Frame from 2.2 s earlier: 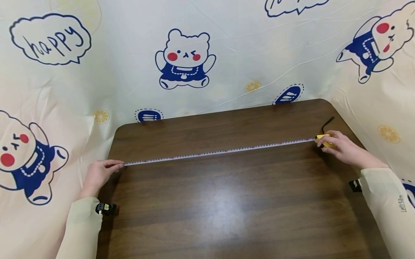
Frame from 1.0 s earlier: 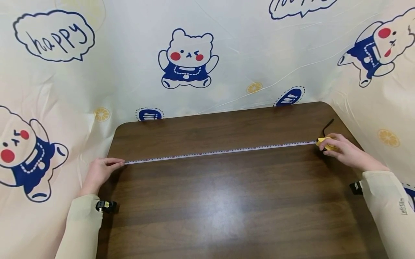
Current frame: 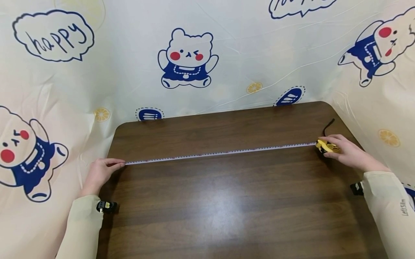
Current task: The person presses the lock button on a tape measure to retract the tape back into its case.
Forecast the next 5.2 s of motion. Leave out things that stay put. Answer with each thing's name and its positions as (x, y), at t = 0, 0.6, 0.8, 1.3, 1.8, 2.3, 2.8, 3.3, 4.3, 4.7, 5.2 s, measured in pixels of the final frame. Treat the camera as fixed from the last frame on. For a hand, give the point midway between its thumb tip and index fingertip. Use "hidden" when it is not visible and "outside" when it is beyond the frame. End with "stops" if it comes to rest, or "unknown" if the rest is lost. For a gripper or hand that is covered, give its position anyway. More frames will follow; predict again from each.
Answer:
yellow tape measure: (326, 147) (326, 148) (326, 147) (320, 147) (318, 147) (315, 147) (312, 147) (310, 147) (306, 147) (305, 147) (302, 148)
left hand: (117, 163) (118, 164) (118, 164) (120, 164) (123, 164) (125, 164) (126, 163) (129, 163) (133, 163) (135, 164) (137, 163)
right hand: (317, 147) (315, 148) (315, 148) (311, 147) (308, 148) (305, 147) (301, 147) (300, 147) (295, 147) (294, 147) (292, 148)

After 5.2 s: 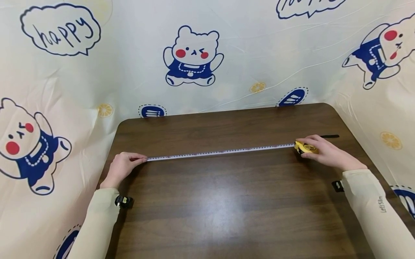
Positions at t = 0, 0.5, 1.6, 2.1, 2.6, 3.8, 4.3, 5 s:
yellow tape measure: (305, 148) (303, 149) (300, 149) (299, 150) (297, 150) (292, 151) (290, 150) (286, 150)
left hand: (139, 160) (141, 160) (144, 159) (147, 158) (150, 157) (158, 157) (160, 158) (165, 157)
right hand: (294, 149) (293, 149) (290, 149) (288, 149) (286, 150) (282, 150) (279, 150) (275, 150)

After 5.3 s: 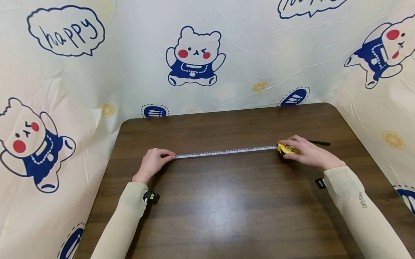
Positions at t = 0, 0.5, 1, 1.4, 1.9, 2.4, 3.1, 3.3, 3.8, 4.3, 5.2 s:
yellow tape measure: (287, 150) (284, 150) (282, 150) (281, 151) (279, 151) (275, 151) (273, 152) (271, 152) (268, 152) (265, 152) (258, 153)
left hand: (169, 157) (172, 156) (175, 156) (178, 156) (180, 156) (181, 154) (186, 154) (187, 154) (190, 154) (193, 154) (198, 153)
right hand: (276, 150) (273, 151) (271, 151) (270, 151) (267, 151) (265, 151) (262, 152) (260, 152) (257, 152) (254, 153) (248, 152)

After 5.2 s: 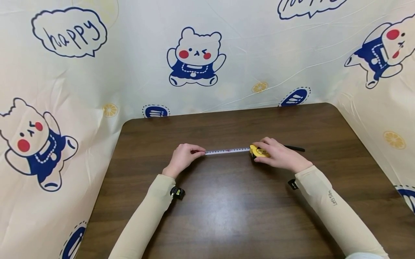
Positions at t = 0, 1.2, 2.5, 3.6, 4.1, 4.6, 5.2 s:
yellow tape measure: (259, 153) (252, 154) (243, 157) (236, 159) (236, 160) (242, 159) (266, 147)
left hand: (199, 153) (206, 153) (215, 155) (220, 155) (222, 156) (217, 159) (197, 161)
right hand: (249, 152) (241, 154) (232, 157) (226, 161) (225, 161) (232, 160) (257, 147)

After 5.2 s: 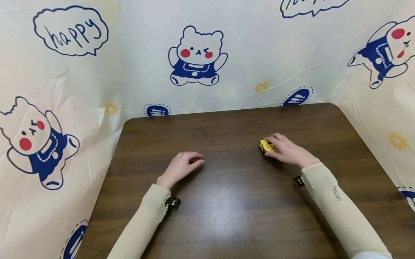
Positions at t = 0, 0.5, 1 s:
left hand: (198, 161) (182, 159) (173, 153)
right hand: (259, 147) (266, 145) (269, 143)

